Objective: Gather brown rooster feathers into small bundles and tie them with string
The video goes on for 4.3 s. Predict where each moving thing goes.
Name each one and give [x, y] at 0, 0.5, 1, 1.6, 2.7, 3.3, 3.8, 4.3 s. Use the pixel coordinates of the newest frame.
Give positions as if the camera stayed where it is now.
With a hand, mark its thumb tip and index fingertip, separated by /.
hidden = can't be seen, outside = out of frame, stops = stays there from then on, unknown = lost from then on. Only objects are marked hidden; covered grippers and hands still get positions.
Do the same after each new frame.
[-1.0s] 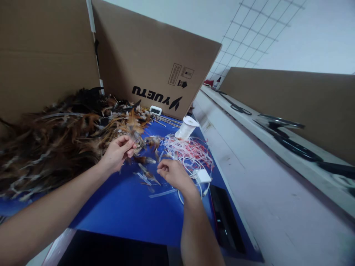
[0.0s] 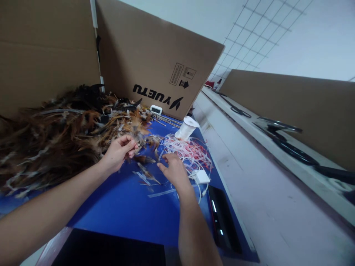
small bundle of brown feathers: [140, 142] [141, 141] [145, 140] [147, 143] [148, 143] [150, 147] [147, 144] [142, 145]
small single feather: [161, 155] [161, 155] [153, 157] [155, 158] [156, 158] hidden hidden hidden
left hand: [138, 142]/[133, 145] [139, 142]/[134, 146] [142, 146]/[137, 150] [146, 151]/[142, 153] [147, 152]/[143, 154] [149, 156]/[145, 159] [141, 149]/[139, 153] [133, 150]/[130, 156]
right hand: [161, 164]/[162, 159] [163, 160]/[161, 163] [161, 157]/[161, 160] [161, 159]/[162, 161] [161, 158]/[163, 161] [152, 160]/[150, 162] [149, 160]/[151, 164] [150, 159]/[153, 161]

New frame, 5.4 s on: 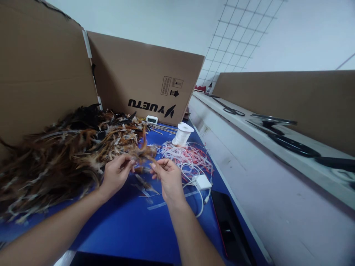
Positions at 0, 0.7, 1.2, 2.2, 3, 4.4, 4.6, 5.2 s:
small bundle of brown feathers: [143, 154] [147, 160] [148, 161] [148, 163] [148, 165] [141, 153] stops
left hand: [133, 163]/[134, 165] [137, 166]/[137, 170] [137, 167]/[138, 172] [136, 168]/[140, 170] [137, 169]/[140, 171] [138, 160]/[136, 165] stops
right hand: [152, 162]/[158, 164] [149, 166]/[154, 165] [147, 166]/[153, 165] [150, 169]/[154, 167] [148, 168]/[152, 166] [178, 153]/[179, 155] [169, 167]/[169, 165] [168, 181]/[166, 184]

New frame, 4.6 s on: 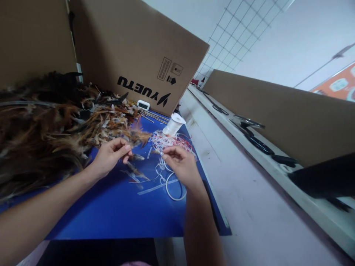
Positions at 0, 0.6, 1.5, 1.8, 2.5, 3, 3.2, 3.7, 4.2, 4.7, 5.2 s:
small bundle of brown feathers: [136, 139] [136, 137] [138, 142] [142, 148] [137, 140] [139, 142] [139, 142] [137, 141] [142, 146] [139, 144] [139, 142]
short piece of white string: hidden [158, 164] [140, 159] [144, 161] [143, 157] [142, 162] [144, 160] [144, 158] [143, 169] [144, 160] [145, 161]
left hand: [132, 147]/[129, 152] [132, 146]/[129, 151] [137, 151]/[132, 156] [141, 156]/[137, 161] [136, 150]/[132, 154] [139, 153]/[134, 157] [138, 153]/[133, 157] [135, 149]/[131, 153] [141, 157]/[137, 162] [140, 155]/[133, 159] [138, 153]/[132, 156]
right hand: [164, 156]/[164, 154] [157, 168]/[155, 171] [147, 160]/[151, 158] [150, 159]/[154, 157] [155, 158]/[157, 154] [147, 157]/[148, 160] [153, 153]/[153, 159] [151, 155]/[152, 161] [146, 157]/[147, 161] [160, 150]/[160, 155] [159, 150]/[159, 156]

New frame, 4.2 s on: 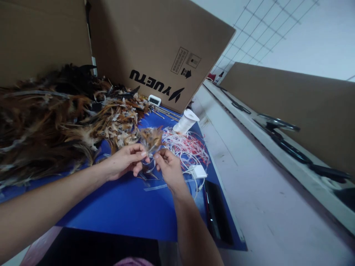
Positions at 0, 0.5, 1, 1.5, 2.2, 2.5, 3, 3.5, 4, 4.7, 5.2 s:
small bundle of brown feathers: [151, 142] [148, 140] [148, 137] [146, 134] [149, 136] [147, 135] [148, 136] [148, 136] [148, 136] [148, 137] [155, 149]
short piece of white string: [151, 166] [152, 157] [152, 157] [150, 156] [148, 162] [148, 161] [157, 158] [176, 154] [171, 169] [168, 165] [155, 163]
left hand: [149, 153]/[144, 157] [148, 151]/[141, 155] [147, 148]/[140, 151] [144, 145]/[136, 149] [146, 149]/[140, 152] [144, 146]/[136, 150] [145, 148]/[140, 149] [144, 147]/[140, 150] [145, 147]/[139, 150] [146, 149]/[140, 153] [152, 159]/[146, 164]
right hand: [154, 153]/[156, 157] [170, 147]/[170, 153] [169, 148]/[169, 154] [167, 148]/[166, 152] [155, 159]/[158, 153] [160, 159]/[164, 154] [167, 154]/[171, 152] [188, 147]/[191, 145] [175, 163]/[177, 167] [174, 164]/[171, 164] [157, 164]/[156, 163]

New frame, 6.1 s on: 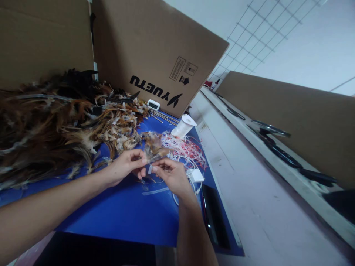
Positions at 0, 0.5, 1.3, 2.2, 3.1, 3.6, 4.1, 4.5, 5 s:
small bundle of brown feathers: [154, 151] [153, 148] [152, 148] [148, 139] [148, 139] [146, 136] [141, 132] stops
short piece of white string: [150, 168] [150, 168] [150, 167] [162, 163] hidden hidden hidden hidden hidden
tangle of white and red strings: [183, 149] [183, 149] [183, 149] [183, 149] [183, 149] [183, 149] [183, 149] [175, 145] [183, 145]
left hand: [151, 160]/[145, 164] [149, 159]/[143, 163] [150, 158]/[143, 162] [145, 150]/[139, 154] [143, 150]/[139, 153] [142, 146]/[136, 150] [138, 140]/[133, 145] stops
right hand: [152, 168]/[152, 167] [153, 168]/[152, 166] [151, 166]/[151, 170] [176, 159]/[172, 156] [162, 161]/[159, 162] [169, 154]/[168, 152] [160, 151]/[153, 151] [184, 132]/[179, 130] [160, 139]/[158, 141]

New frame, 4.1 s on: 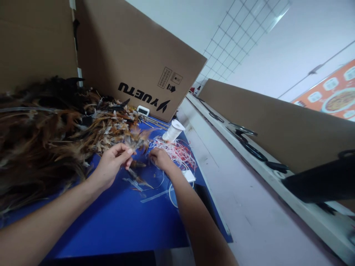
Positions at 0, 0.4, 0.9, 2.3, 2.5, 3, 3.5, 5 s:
right hand: [154, 157]/[147, 158] [175, 137]/[170, 135] [153, 145]/[151, 147] [174, 145]/[175, 149] [175, 147]/[175, 152] [179, 153]/[178, 154] [175, 160]/[172, 159] [186, 152]/[184, 150]

